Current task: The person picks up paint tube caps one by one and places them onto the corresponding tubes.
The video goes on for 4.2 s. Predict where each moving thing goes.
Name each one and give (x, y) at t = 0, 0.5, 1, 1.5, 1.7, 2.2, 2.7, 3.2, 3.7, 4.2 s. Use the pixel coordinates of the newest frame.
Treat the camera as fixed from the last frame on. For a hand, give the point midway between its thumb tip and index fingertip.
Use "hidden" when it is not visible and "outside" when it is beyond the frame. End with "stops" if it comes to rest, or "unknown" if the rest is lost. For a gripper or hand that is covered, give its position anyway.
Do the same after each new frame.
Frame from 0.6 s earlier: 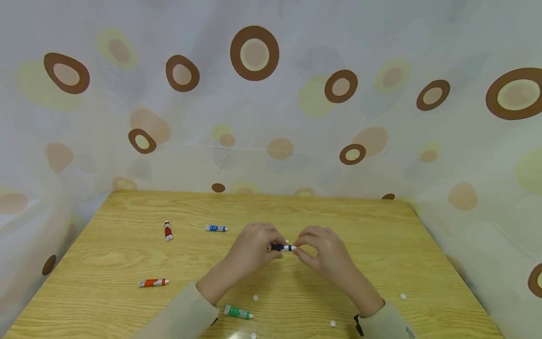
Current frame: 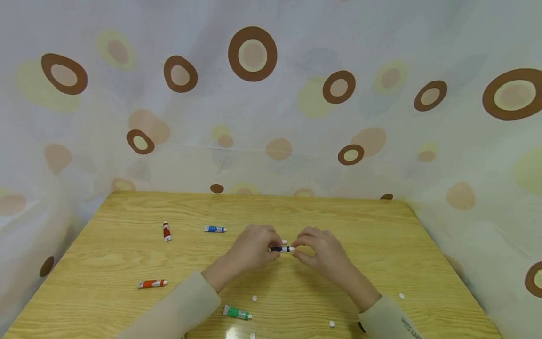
right hand: (298, 248) (309, 260) (317, 278) (324, 295) (325, 300) (327, 309) (328, 312) (331, 322) (331, 323) (333, 317)

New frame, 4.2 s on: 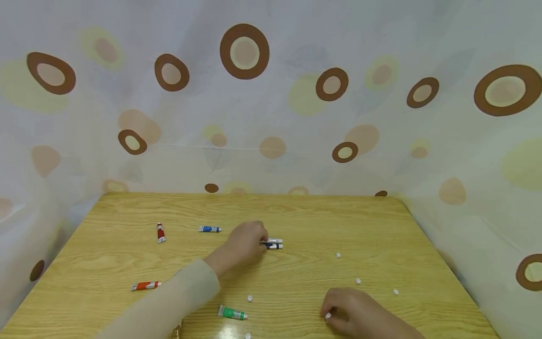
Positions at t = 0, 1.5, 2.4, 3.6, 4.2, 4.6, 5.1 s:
green paint tube: (232, 314) (232, 314) (234, 314) (239, 293) (257, 281) (265, 280) (270, 280)
small white cap: (328, 315) (322, 296) (318, 293) (308, 286) (294, 282) (289, 281) (285, 281)
left hand: (272, 243) (243, 289) (242, 314) (247, 290) (262, 280) (270, 279) (275, 279)
right hand: (328, 314) (320, 294) (321, 289) (312, 282) (299, 279) (295, 278) (291, 279)

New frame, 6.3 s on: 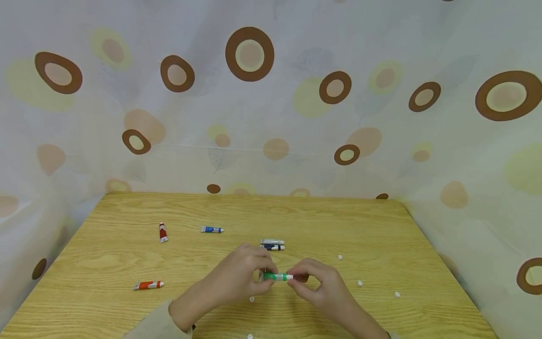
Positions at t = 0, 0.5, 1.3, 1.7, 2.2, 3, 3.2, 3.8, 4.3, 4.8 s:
left hand: (280, 275) (276, 273) (279, 276) (278, 276) (280, 278) (279, 276) (280, 277) (280, 277) (285, 281) (284, 286)

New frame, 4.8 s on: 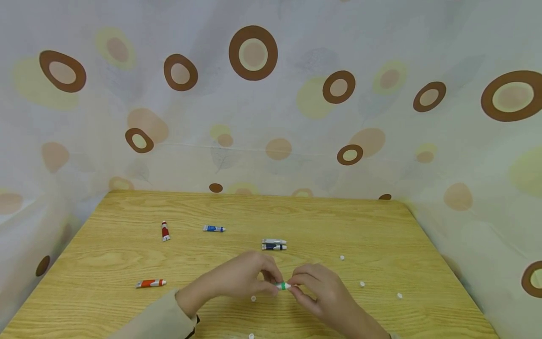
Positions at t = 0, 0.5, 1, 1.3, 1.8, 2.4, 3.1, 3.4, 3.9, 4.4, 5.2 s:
green paint tube: (281, 286) (279, 270) (278, 256) (279, 254) (278, 255) (279, 254) (280, 253) (279, 253) stops
small white cap: (289, 286) (290, 272) (288, 257) (287, 254) stops
left hand: (286, 286) (287, 271) (287, 256) (287, 255) (286, 255) (285, 252) (285, 251) (285, 252) (281, 252) (270, 257) (254, 290)
right hand: (293, 283) (297, 274) (304, 273) (310, 273) (318, 274) (322, 275) (322, 276) (321, 275) (324, 276) (334, 275) (356, 278)

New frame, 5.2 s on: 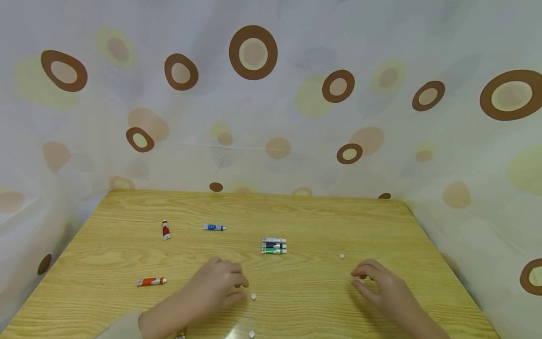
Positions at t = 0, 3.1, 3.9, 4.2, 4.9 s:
purple paint tube: hidden hidden (231, 311) (233, 292) (239, 261)
small white cap: hidden (360, 282) (352, 270) (349, 266) (337, 257)
right hand: (355, 276) (358, 279) (352, 267) (348, 262) (338, 253)

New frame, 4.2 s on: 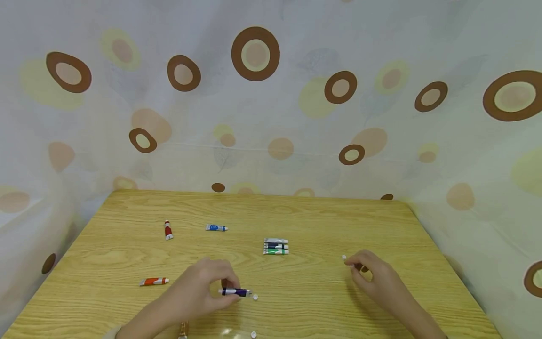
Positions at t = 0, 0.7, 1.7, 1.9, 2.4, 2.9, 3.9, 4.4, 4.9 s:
purple paint tube: (235, 292) (241, 262) (248, 246) (250, 245) (251, 245) (249, 244) (252, 248) (253, 250) (248, 247)
small white cap: (351, 266) (339, 258) (324, 251) (320, 250) (304, 251) (297, 249) (290, 251) stops
left hand: (247, 291) (254, 263) (260, 234) (260, 233) (264, 236) (264, 237) (269, 247) (267, 246) (262, 240)
right hand: (350, 263) (340, 254) (325, 248) (322, 247) (306, 248) (299, 247) (291, 248) (293, 246) (296, 247)

